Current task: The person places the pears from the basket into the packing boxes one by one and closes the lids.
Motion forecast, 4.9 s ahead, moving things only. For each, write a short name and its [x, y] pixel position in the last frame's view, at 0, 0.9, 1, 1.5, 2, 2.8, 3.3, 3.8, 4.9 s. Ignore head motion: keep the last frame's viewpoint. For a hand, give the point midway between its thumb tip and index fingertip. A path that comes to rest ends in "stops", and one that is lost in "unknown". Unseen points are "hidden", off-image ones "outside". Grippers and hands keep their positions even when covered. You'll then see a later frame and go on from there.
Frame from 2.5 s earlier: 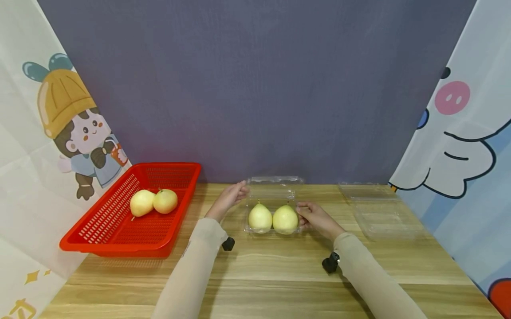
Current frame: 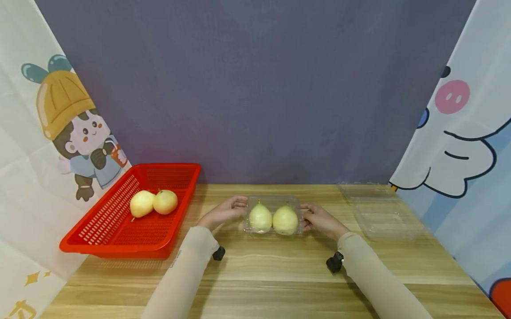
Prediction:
left hand: [249, 207] [248, 208] [248, 208] [248, 208] [248, 208] [248, 223] stops
right hand: [304, 211] [305, 219] [305, 223] [303, 231] stops

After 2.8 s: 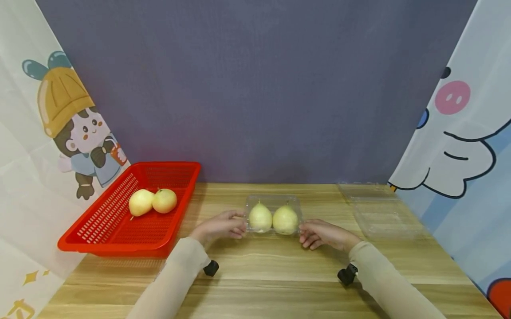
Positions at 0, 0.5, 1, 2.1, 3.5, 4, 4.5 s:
left hand: [247, 222] [249, 224] [249, 224] [249, 225] [249, 225] [248, 220] [252, 210]

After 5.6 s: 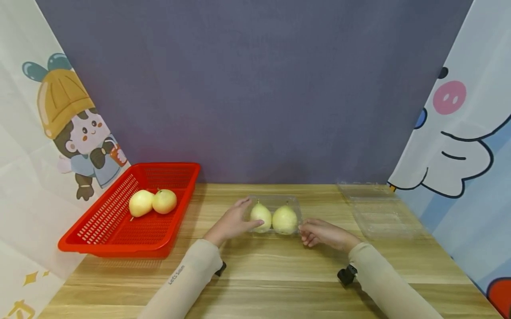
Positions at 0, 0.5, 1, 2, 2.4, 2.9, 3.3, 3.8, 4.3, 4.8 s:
clear plastic box with two pears: [272, 215] [273, 216] [273, 216] [269, 215] [260, 213] [250, 209] [244, 207] [239, 206] [233, 200] [229, 194]
left hand: [260, 211] [260, 211] [260, 212] [256, 213] [246, 211] [234, 209] [227, 209] [218, 204] [213, 202] [211, 196]
right hand: [303, 232] [302, 212] [295, 217] [288, 221] [278, 218] [266, 215] [261, 213] [254, 211] [247, 205] [243, 198]

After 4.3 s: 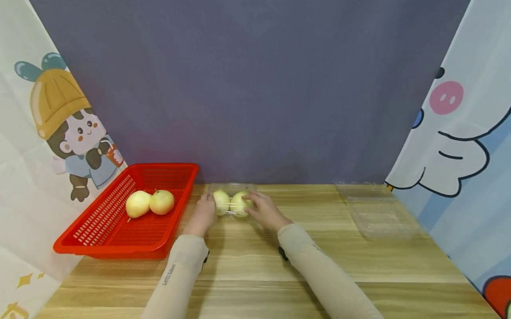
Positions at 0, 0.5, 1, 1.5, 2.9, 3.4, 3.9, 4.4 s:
clear plastic box with two pears: [231, 200] [227, 195] [226, 192] stops
left hand: [211, 203] [209, 197] [210, 194] [210, 192] [219, 196] [228, 199] [238, 205] [248, 209]
right hand: [245, 205] [241, 199] [241, 195] [241, 194] [241, 196] [254, 200] [261, 204] [281, 205]

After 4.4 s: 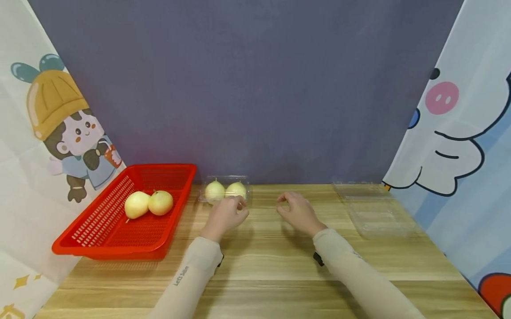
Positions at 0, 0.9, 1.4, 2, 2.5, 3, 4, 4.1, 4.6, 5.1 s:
empty clear plastic box: [372, 212] [372, 212] [372, 212] [372, 212] [372, 212] [373, 211] [353, 213] [350, 213] [336, 213] [328, 212]
left hand: [247, 209] [272, 209] [289, 208] [300, 210] [308, 215] [310, 217] [315, 220] stops
right hand: [279, 205] [315, 203] [344, 201] [382, 204] [405, 210] [411, 215] [389, 215] [387, 215] [373, 215] [363, 219]

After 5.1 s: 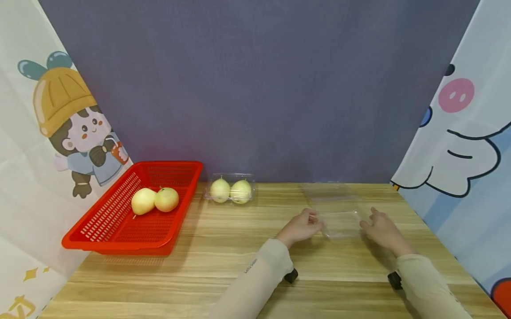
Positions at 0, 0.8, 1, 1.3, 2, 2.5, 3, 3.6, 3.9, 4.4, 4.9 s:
empty clear plastic box: [335, 212] [329, 211] [325, 211] [319, 210] [305, 209] [297, 209] [290, 209] [284, 209] stops
left hand: [325, 219] [313, 217] [308, 217] [302, 215] [285, 213] [275, 211] [267, 210] [262, 211] stops
right hand: [370, 219] [362, 212] [359, 212] [355, 213] [340, 211] [329, 211] [321, 211] [316, 212] stops

